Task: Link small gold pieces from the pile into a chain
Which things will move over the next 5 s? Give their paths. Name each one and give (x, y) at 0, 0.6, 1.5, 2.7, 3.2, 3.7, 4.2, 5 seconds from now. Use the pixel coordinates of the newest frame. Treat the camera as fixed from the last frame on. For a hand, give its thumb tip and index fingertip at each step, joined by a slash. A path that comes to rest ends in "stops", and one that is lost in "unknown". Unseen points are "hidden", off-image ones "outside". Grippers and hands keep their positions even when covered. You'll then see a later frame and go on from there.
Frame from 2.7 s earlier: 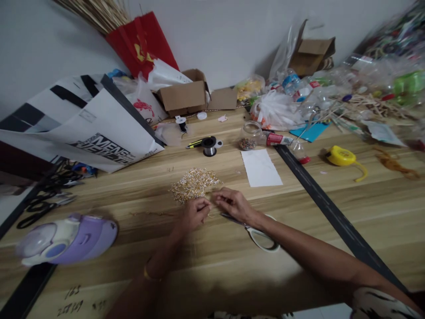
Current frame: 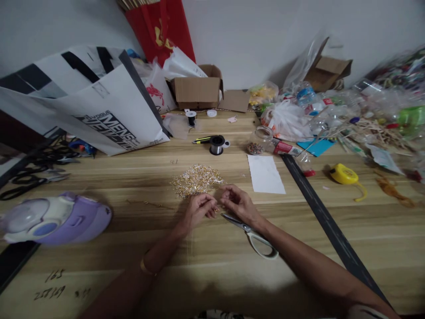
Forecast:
right hand: (221, 201)/(221, 192) (221, 200)/(227, 197) (218, 206)/(214, 198) (220, 203)/(217, 200) (220, 202)/(219, 206) (220, 201)/(221, 204) (220, 201)/(219, 204) (219, 203)/(223, 195)

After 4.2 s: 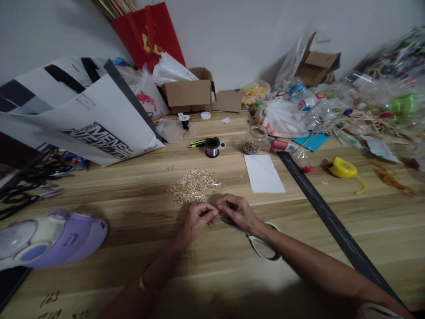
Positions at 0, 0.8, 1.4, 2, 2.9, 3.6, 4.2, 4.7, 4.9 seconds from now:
right hand: (218, 206)/(217, 209) (217, 209)/(221, 200) (217, 208)/(218, 210) (217, 207)/(219, 212) (220, 210)/(219, 214) (220, 214)/(221, 218) (219, 212)/(218, 212) stops

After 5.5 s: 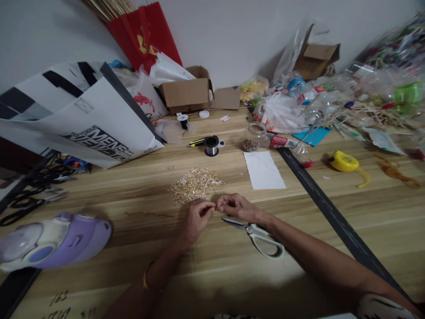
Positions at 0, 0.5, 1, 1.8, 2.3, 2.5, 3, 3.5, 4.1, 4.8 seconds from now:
left hand: (213, 209)/(216, 208) (215, 210)/(218, 212) (218, 211)/(219, 213) (216, 207)/(216, 213) (216, 204)/(215, 211) (216, 204)/(214, 210) (216, 203)/(214, 209) (216, 206)/(216, 211) (218, 205)/(217, 208) (223, 210)/(220, 211)

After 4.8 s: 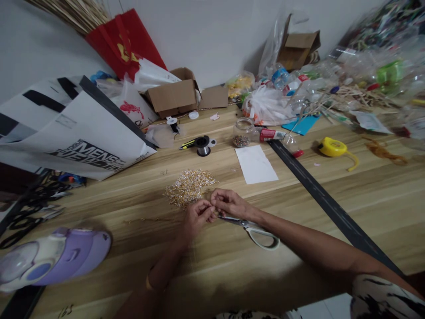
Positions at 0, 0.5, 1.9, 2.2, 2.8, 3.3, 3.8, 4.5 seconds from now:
left hand: (217, 209)/(214, 210) (212, 206)/(210, 209) (214, 212)/(210, 218) (213, 208)/(212, 214) (216, 205)/(211, 211) (216, 202)/(213, 209) (214, 204)/(212, 209) (209, 201)/(208, 206)
right hand: (211, 202)/(214, 206) (212, 209)/(212, 208) (212, 208)/(213, 209) (218, 198)/(213, 189) (216, 202)/(208, 200) (215, 201)/(213, 204) (215, 198)/(214, 200) (213, 201)/(217, 204)

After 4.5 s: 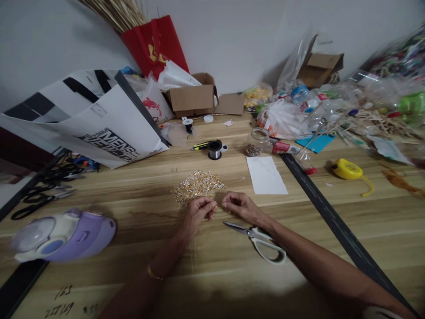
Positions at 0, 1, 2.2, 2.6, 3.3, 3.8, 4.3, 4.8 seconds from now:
left hand: (218, 204)/(216, 209) (219, 205)/(218, 204) (226, 216)/(223, 214) (222, 208)/(219, 209) stops

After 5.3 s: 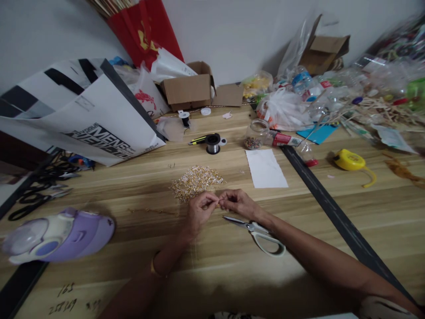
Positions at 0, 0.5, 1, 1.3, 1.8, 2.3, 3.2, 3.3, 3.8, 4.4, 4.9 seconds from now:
left hand: (219, 202)/(218, 203) (218, 201)/(217, 201) (219, 200)/(216, 202) (217, 197)/(213, 200) (213, 193)/(209, 197) (213, 192)/(208, 196) (218, 194)/(212, 199) (218, 194)/(211, 199) (218, 194)/(212, 200) (216, 195)/(215, 198) (216, 201)/(217, 204)

